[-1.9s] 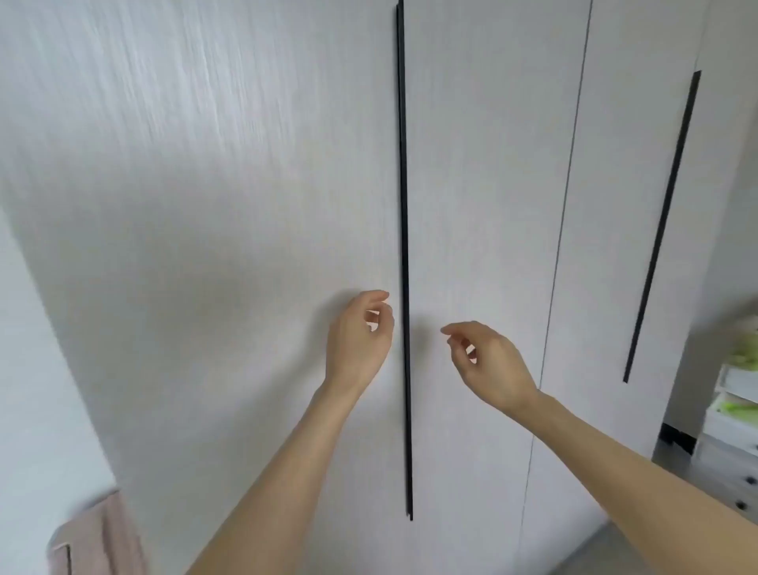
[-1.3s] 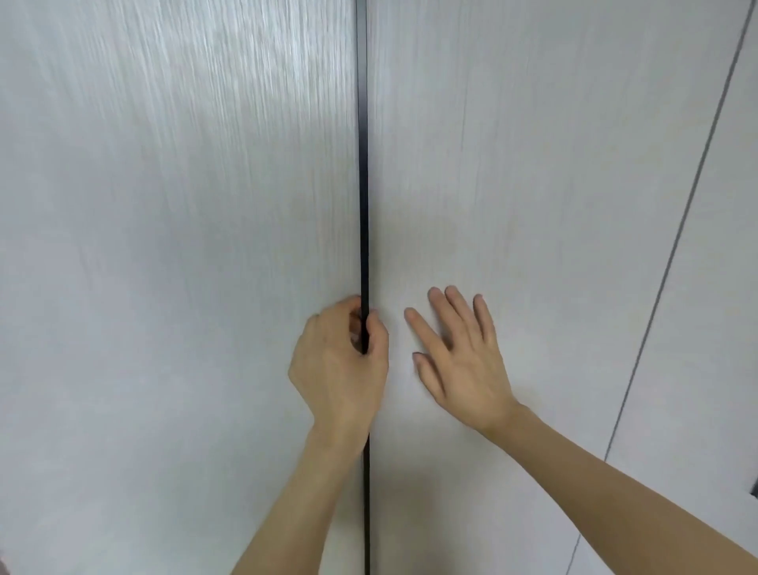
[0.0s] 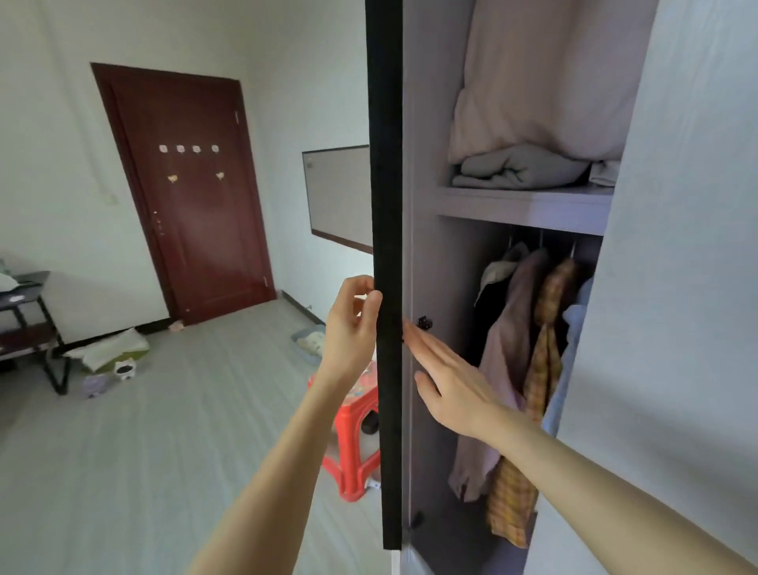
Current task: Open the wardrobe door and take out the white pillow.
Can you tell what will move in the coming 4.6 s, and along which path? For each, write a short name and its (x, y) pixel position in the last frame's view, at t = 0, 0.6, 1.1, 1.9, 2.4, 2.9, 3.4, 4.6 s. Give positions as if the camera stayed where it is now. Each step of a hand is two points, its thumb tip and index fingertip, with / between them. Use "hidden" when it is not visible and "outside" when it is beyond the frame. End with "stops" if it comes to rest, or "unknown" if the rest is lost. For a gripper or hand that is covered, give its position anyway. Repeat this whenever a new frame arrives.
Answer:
wardrobe door with long black handle: (388, 285) (348, 263) outside stops
plain wardrobe door without handle: (675, 308) (675, 308) (675, 308) outside (715, 338) outside hidden hidden
left hand: (374, 291)/(381, 290) (256, 288)/(233, 261) (413, 292)/(412, 269) (605, 278)/(616, 239) (565, 339)/(597, 288) outside unknown
right hand: (412, 368)/(400, 317) (323, 335)/(305, 313) (496, 326)/(483, 316) (687, 335)/(688, 290) (664, 380)/(685, 330) unknown

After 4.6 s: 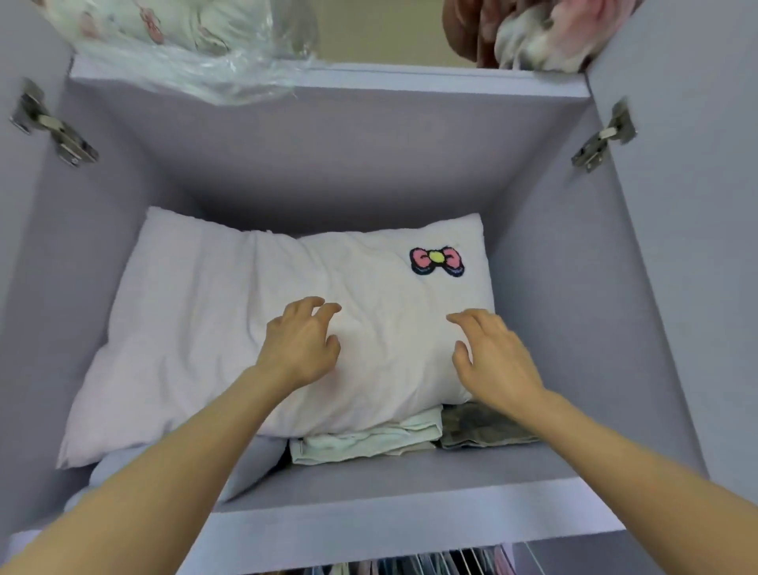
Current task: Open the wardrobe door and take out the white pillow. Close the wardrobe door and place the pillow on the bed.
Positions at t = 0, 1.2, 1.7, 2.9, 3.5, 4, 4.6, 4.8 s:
wardrobe door with long black handle: (21, 166) (21, 166) (21, 166) (21, 166) (21, 166) (21, 166) outside hidden
white pillow with pink bow: (296, 332) (316, 309) (329, 319) hidden hidden hidden hidden hidden
left hand: (331, 333)/(335, 301) (330, 224)/(312, 219) (320, 258)/(295, 234) unknown
right hand: (459, 341)/(449, 313) (374, 230)/(389, 212) (391, 254)/(404, 236) unknown

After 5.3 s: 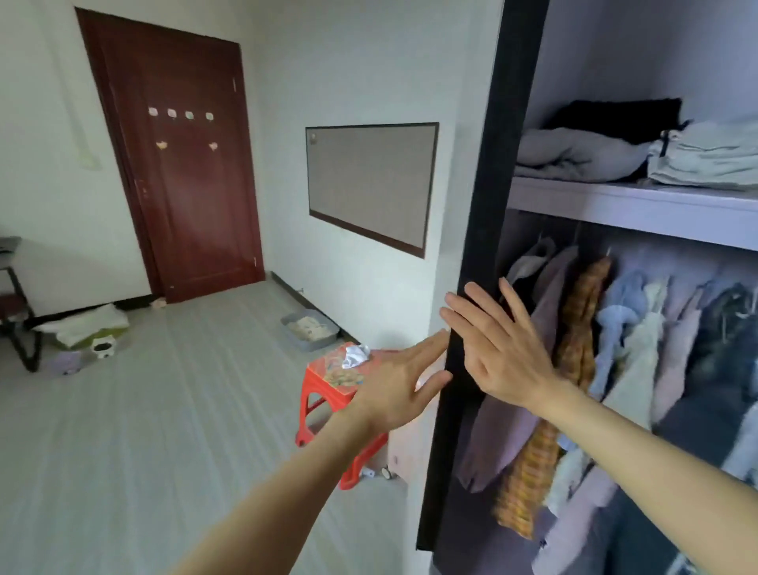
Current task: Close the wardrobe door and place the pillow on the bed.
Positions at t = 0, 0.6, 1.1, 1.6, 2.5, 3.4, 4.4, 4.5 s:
wardrobe door with long black handle: (464, 273) (545, 256) (531, 233) (587, 391) (587, 391) (531, 206) (380, 455) (380, 455)
left hand: (452, 370)/(451, 325) (585, 363)/(597, 316) (668, 400)/(687, 355) unknown
right hand: (471, 331)/(444, 298) (653, 327)/(653, 277) outside unknown

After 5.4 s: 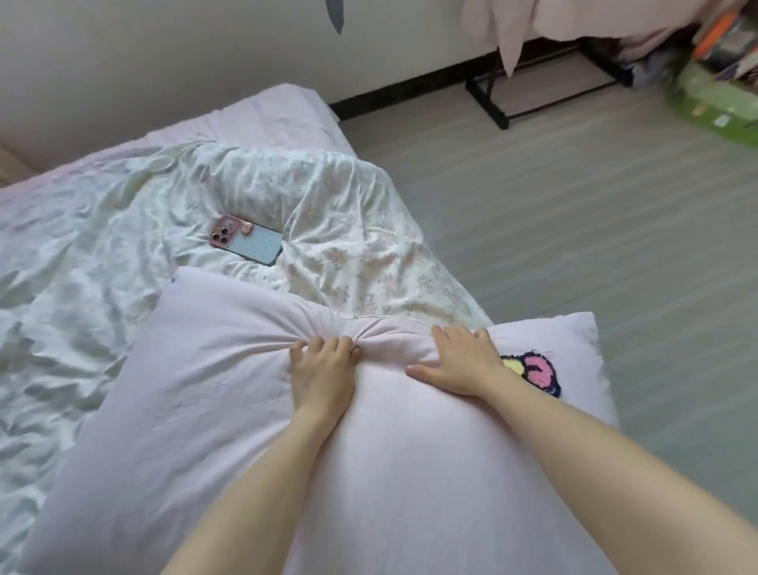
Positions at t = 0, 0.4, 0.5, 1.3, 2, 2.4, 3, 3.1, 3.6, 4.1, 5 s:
white pillow with pink bow: (332, 451) (402, 556) outside hidden outside outside outside outside outside outside outside
left hand: (355, 350)/(343, 362) (376, 378)/(354, 423) (425, 385)/(391, 446) outside outside outside outside outside outside outside outside
right hand: (409, 363)/(436, 325) (488, 406)/(505, 396) (542, 423)/(582, 436) outside outside outside outside outside outside outside outside

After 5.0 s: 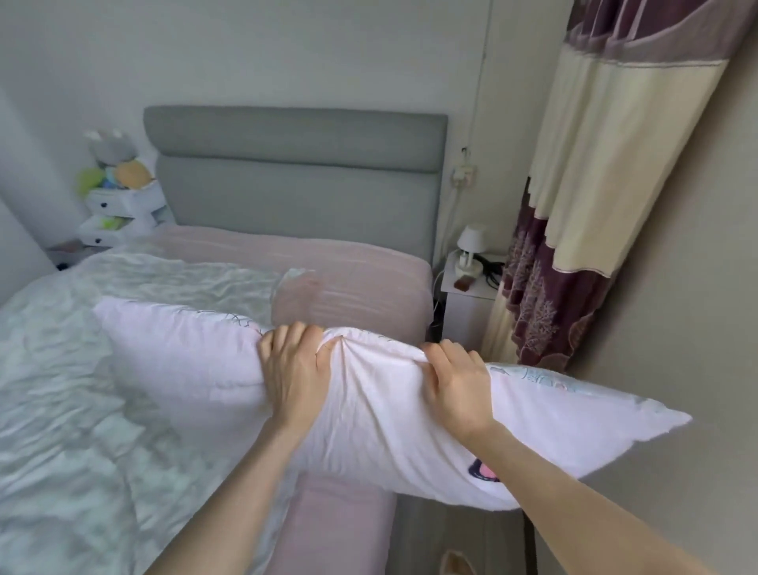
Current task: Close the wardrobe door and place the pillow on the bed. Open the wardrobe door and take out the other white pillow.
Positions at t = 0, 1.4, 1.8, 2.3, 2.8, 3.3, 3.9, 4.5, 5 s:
white pillow with pink bow: (367, 409) (333, 245) (333, 252) (332, 258) (329, 232) (336, 234) (344, 231) (345, 238) (367, 222)
left hand: (329, 334)/(317, 350) (330, 248)/(318, 243) (329, 261)/(316, 259) (315, 268)/(289, 277) (307, 249)/(294, 249) (335, 251)/(313, 253) (358, 255)/(336, 260) (387, 267)/(365, 257) (331, 265)/(312, 264)
right hand: (435, 372)/(427, 362) (368, 240)/(365, 239) (347, 245)/(342, 245) (325, 247)/(329, 243) (333, 221)/(336, 223) (365, 231)/(363, 224) (394, 227)/(398, 231) (389, 249)/(385, 242) (341, 246)/(339, 252)

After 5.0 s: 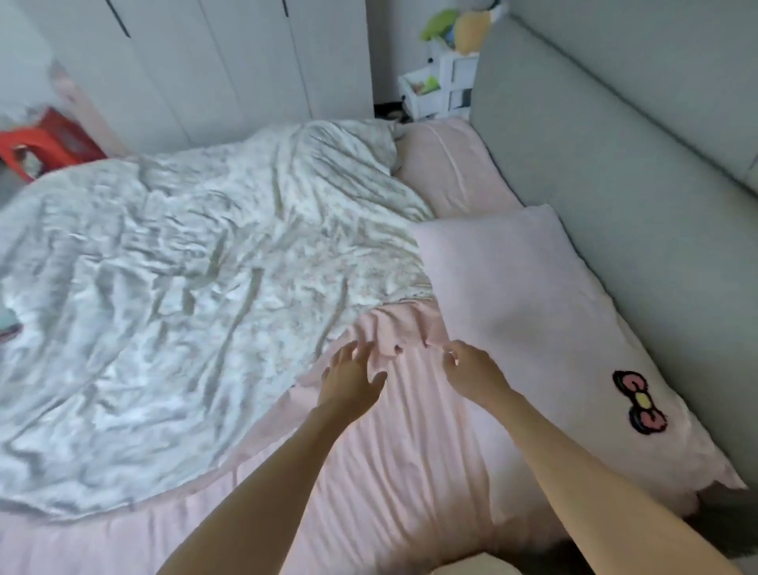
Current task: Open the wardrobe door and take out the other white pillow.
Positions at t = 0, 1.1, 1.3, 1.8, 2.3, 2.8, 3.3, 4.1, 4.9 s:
left hand: (383, 369)/(370, 336) outside outside outside outside outside outside outside outside
right hand: (448, 354)/(442, 354) outside outside outside outside outside outside outside outside

